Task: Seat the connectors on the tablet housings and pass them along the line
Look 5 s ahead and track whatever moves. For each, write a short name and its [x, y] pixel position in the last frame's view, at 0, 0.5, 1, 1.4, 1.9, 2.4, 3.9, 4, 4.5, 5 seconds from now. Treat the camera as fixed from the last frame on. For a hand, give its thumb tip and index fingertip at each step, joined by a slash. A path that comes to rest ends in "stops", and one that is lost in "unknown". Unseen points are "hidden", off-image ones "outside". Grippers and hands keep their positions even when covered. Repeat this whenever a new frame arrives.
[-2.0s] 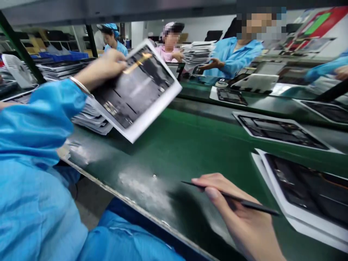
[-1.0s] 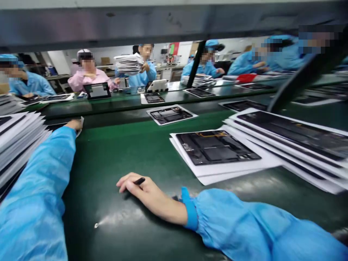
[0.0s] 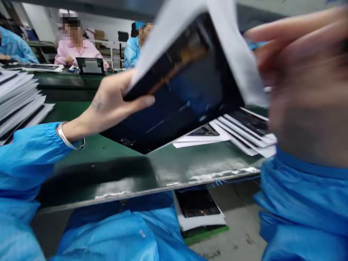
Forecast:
black pointed spudger tool: hidden hidden [144, 173] [117, 187] [117, 185] [116, 186] [111, 198] [111, 199] hidden hidden
black tablet housing on white sheet: [177, 91] [128, 150] stops
left hand: [152, 99]/[151, 90] [112, 140]/[114, 134] [114, 201]/[112, 202] [105, 178]/[105, 179] [100, 171]/[101, 174] [103, 174]/[105, 175] [96, 177]/[99, 179] [94, 178]/[100, 176] [95, 183]/[102, 176] [101, 185]/[107, 165]

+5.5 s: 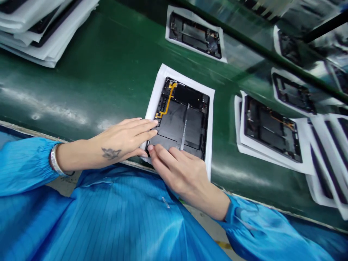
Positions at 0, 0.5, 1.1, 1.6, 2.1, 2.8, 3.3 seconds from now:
black pointed spudger tool: hidden hidden [231, 186] [178, 197] [190, 161] [204, 172] [193, 190]
left hand: [147, 153]/[155, 135] [149, 151]/[155, 134] [138, 148]/[152, 143] [136, 150]/[150, 148] [145, 154]/[157, 149] [143, 150]/[156, 149] [154, 155]/[160, 151]
right hand: [154, 158]/[152, 153] [155, 159]/[152, 156] [212, 174]/[199, 147] [163, 173]/[162, 162] [173, 154]/[164, 155] [179, 160]/[172, 161] [175, 170]/[170, 169]

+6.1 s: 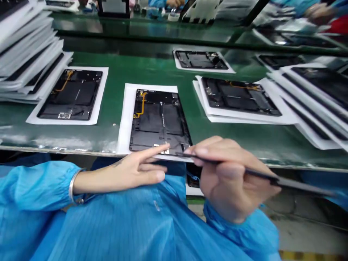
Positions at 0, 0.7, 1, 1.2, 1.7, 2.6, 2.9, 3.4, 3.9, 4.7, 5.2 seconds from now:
black pointed spudger tool: [256, 174] [159, 155] [145, 162] [145, 159] [146, 166] [143, 164] hidden hidden hidden [173, 147] [161, 182]
left hand: [165, 177]/[170, 147] [137, 147]/[133, 151] [136, 141]/[133, 146] [132, 142]/[136, 142] [132, 143]/[133, 144] [126, 153]/[132, 146] [131, 154]/[138, 135] [132, 151]/[139, 136] [132, 151]/[140, 137] [126, 147]/[132, 133] [124, 149]/[134, 143]
right hand: [226, 166]/[197, 155] [150, 147]/[139, 145] [141, 147]/[137, 151] [140, 146]/[138, 149] [141, 148]/[137, 144] [136, 167]/[136, 143] [149, 150]/[142, 138] [145, 148]/[135, 145] [138, 152]/[140, 153] [159, 139]/[151, 127] [143, 165]/[140, 156]

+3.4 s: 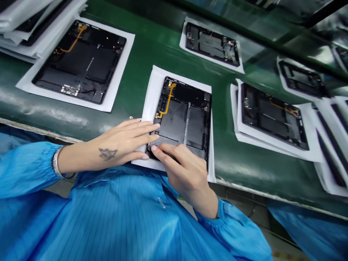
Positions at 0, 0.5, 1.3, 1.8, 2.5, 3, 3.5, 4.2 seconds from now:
black pointed spudger tool: hidden hidden [216, 179] [179, 204] [191, 165] [185, 169] [206, 182] [205, 187]
left hand: [146, 154]/[157, 139] [146, 154]/[158, 139] [140, 149]/[151, 134] [138, 151]/[151, 147] [147, 157]/[160, 150] [141, 154]/[152, 152] [152, 156]/[158, 151] [153, 155]/[159, 154]
right hand: [163, 155]/[152, 149] [156, 161]/[155, 159] [194, 159]/[190, 142] [158, 177]/[158, 166] [171, 155]/[163, 157] [164, 160]/[159, 161] [184, 168]/[177, 168] [182, 173]/[174, 170]

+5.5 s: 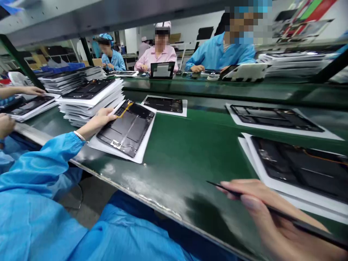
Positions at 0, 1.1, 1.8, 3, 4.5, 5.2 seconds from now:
black pointed spudger tool: [277, 213] [211, 168] outside [165, 200] [174, 196] hidden
black tablet housing on white sheet: [164, 104] [161, 98] [180, 165] stops
left hand: [118, 117]/[119, 115] [167, 79]/[166, 76] [167, 203]/[183, 196] [150, 179]/[151, 179] [141, 188]/[149, 186] [149, 189]/[159, 171]
right hand: [241, 194]/[224, 192] [202, 162]/[195, 170] outside/[205, 227] [160, 185]/[154, 189] [161, 203]/[161, 169] [162, 189]/[152, 181]

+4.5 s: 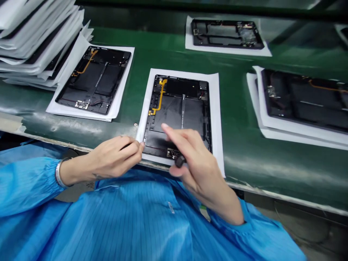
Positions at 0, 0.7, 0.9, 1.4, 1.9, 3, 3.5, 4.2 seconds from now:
black pointed spudger tool: [180, 161] hidden hidden hidden hidden [186, 199] [193, 167] [175, 155]
left hand: [135, 153]/[144, 149] [144, 151]/[154, 130] [145, 150]/[154, 130] [143, 149]/[154, 131] [140, 150]/[151, 129] [131, 147]/[147, 145] [141, 150]/[156, 144] [133, 148]/[145, 145]
right hand: [165, 175]/[159, 130] [158, 149]/[146, 144] [157, 150]/[147, 143] [148, 157]/[149, 152] [152, 151]/[146, 144] [171, 169]/[161, 157] [169, 157]/[160, 152] [158, 149]/[152, 152]

